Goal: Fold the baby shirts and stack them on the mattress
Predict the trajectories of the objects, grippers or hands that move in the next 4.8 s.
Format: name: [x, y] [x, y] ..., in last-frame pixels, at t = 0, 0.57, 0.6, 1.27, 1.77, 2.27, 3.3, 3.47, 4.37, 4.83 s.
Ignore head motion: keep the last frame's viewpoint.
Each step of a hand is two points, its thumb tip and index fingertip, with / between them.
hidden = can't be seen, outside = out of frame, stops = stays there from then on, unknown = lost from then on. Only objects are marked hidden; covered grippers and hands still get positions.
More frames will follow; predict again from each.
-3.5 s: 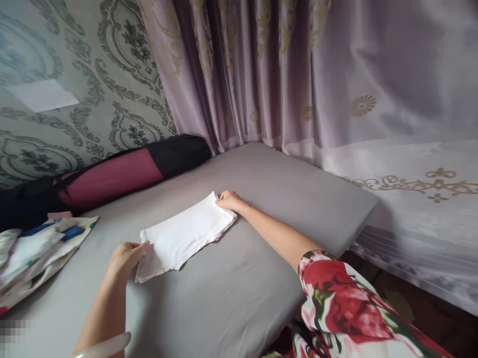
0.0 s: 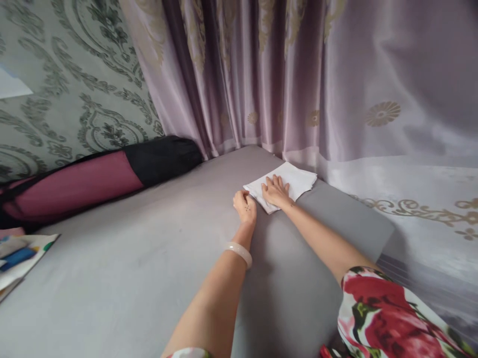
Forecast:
folded white baby garment: [284, 185] [238, 197] stops
lion-print baby shirt: hidden hidden hidden hidden hidden hidden hidden outside [37, 245] [106, 309]
left hand: [246, 198]/[249, 194] [203, 223]/[207, 215] [196, 227]/[199, 217] [164, 239]/[158, 232] [150, 235]/[151, 230] unknown
right hand: [264, 184]/[267, 178] [264, 186]/[267, 179] [263, 186]/[267, 179] [244, 192]/[245, 185] [216, 209]/[220, 200] [174, 249]/[178, 233] [173, 252]/[178, 234] [174, 251]/[178, 234] [174, 251]/[176, 234] [182, 223]/[181, 222]

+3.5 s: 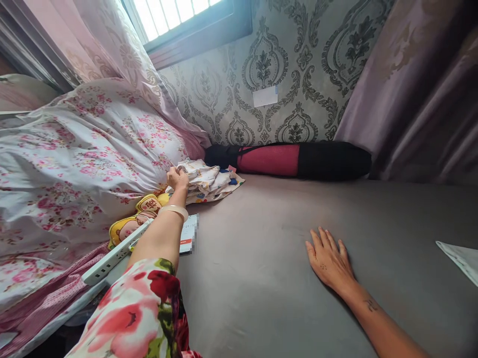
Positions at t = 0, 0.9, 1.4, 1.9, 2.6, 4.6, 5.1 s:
lion-print baby shirt: [190, 170] [264, 185] [300, 248] [299, 257] [303, 257] [316, 184] [307, 193]
left hand: [181, 170]/[182, 170] [251, 153]/[248, 155] [310, 179]/[301, 182] unknown
right hand: [310, 244]/[312, 232] [311, 244]/[312, 232] [336, 229]/[327, 226] [322, 226]/[318, 225] [332, 224]/[327, 222] [396, 136]/[393, 148] [385, 144]/[379, 147]

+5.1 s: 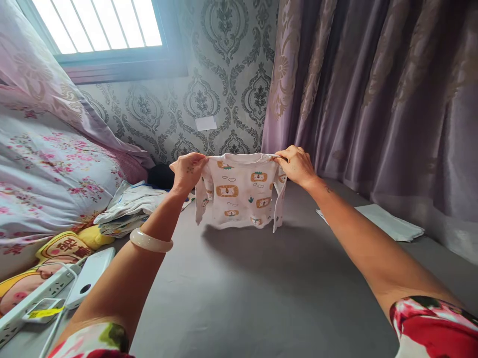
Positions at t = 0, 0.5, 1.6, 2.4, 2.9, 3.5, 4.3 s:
lion-print baby shirt: [241, 191] [242, 179] [246, 204] [251, 265] [248, 248] [248, 244] [251, 239]
left hand: [207, 158]/[207, 160] [213, 158]/[212, 161] [180, 157]/[183, 153] [229, 221]/[224, 222] [227, 207]/[225, 212] [226, 208]/[225, 209] [256, 214]/[258, 213]
right hand: [273, 155]/[273, 157] [276, 152]/[278, 157] [296, 156]/[294, 155] [264, 215]/[263, 217] [261, 206]/[260, 208] [255, 206]/[256, 206] [298, 263]/[291, 254]

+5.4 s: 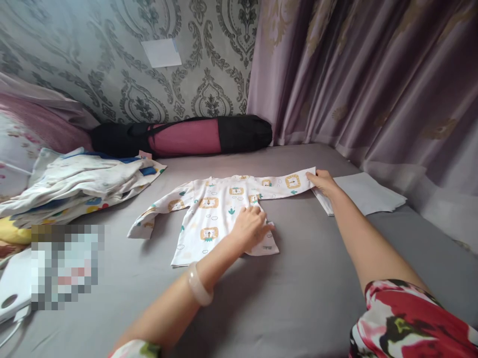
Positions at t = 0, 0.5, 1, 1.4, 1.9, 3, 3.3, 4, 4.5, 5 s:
left hand: [271, 228]/[263, 220] [273, 245]/[271, 252] [285, 257]/[277, 253] [273, 240]/[273, 245] [254, 226]/[256, 233] [250, 179]/[254, 179] [248, 179]/[251, 177] [264, 190]/[258, 183] [243, 201]/[236, 191] [230, 206]/[221, 194]
right hand: [306, 174]/[304, 175] [304, 170]/[304, 172] [300, 172]/[301, 169] [269, 199]/[261, 200] [267, 198]/[261, 199] [306, 175]/[306, 173] [315, 173]/[313, 165] [272, 183]/[274, 177] [250, 177]/[248, 175] [240, 175]/[241, 175]

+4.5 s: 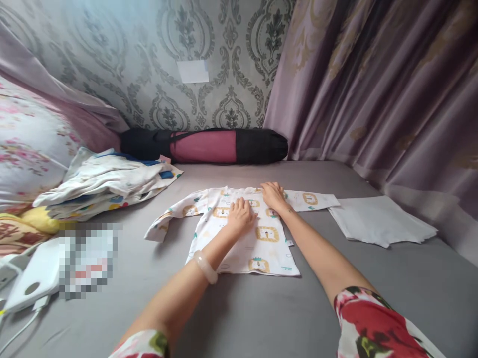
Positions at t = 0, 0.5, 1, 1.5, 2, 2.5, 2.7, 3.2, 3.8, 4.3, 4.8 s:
left hand: [255, 214]/[248, 203] [242, 217]/[233, 204] [230, 210]/[226, 202] [157, 231]/[153, 237] [144, 188]/[144, 184] [148, 191]/[152, 184] [153, 193]/[156, 186] [193, 210]/[197, 210] [191, 204]/[195, 206] [226, 216]/[228, 208] [220, 220]/[217, 208]
right hand: [263, 189]/[261, 187] [253, 187]/[253, 186] [247, 189]/[243, 185] [212, 200]/[210, 193] [210, 197]/[211, 191] [203, 200]/[210, 191] [203, 200]/[210, 191] [201, 213]/[200, 210] [191, 261]/[184, 264] [231, 223]/[230, 215] [256, 224]/[259, 211]

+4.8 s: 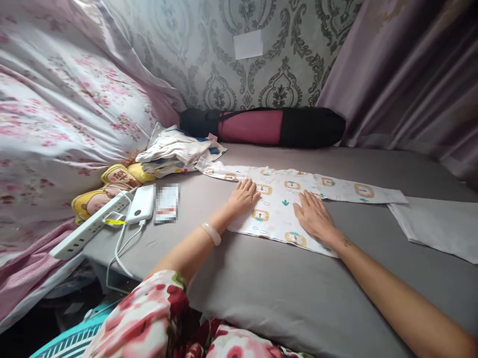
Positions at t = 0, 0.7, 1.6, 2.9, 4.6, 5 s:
left hand: [260, 196]/[257, 186] [267, 218]/[262, 203] [270, 184]/[264, 174] [317, 192]/[316, 182] [258, 178]/[261, 172] [258, 182]/[260, 170]
right hand: [295, 207]/[299, 195] [287, 224]/[287, 209] [306, 185]/[305, 179] [392, 187]/[407, 185] [300, 165]/[301, 162] [273, 174]/[274, 170]

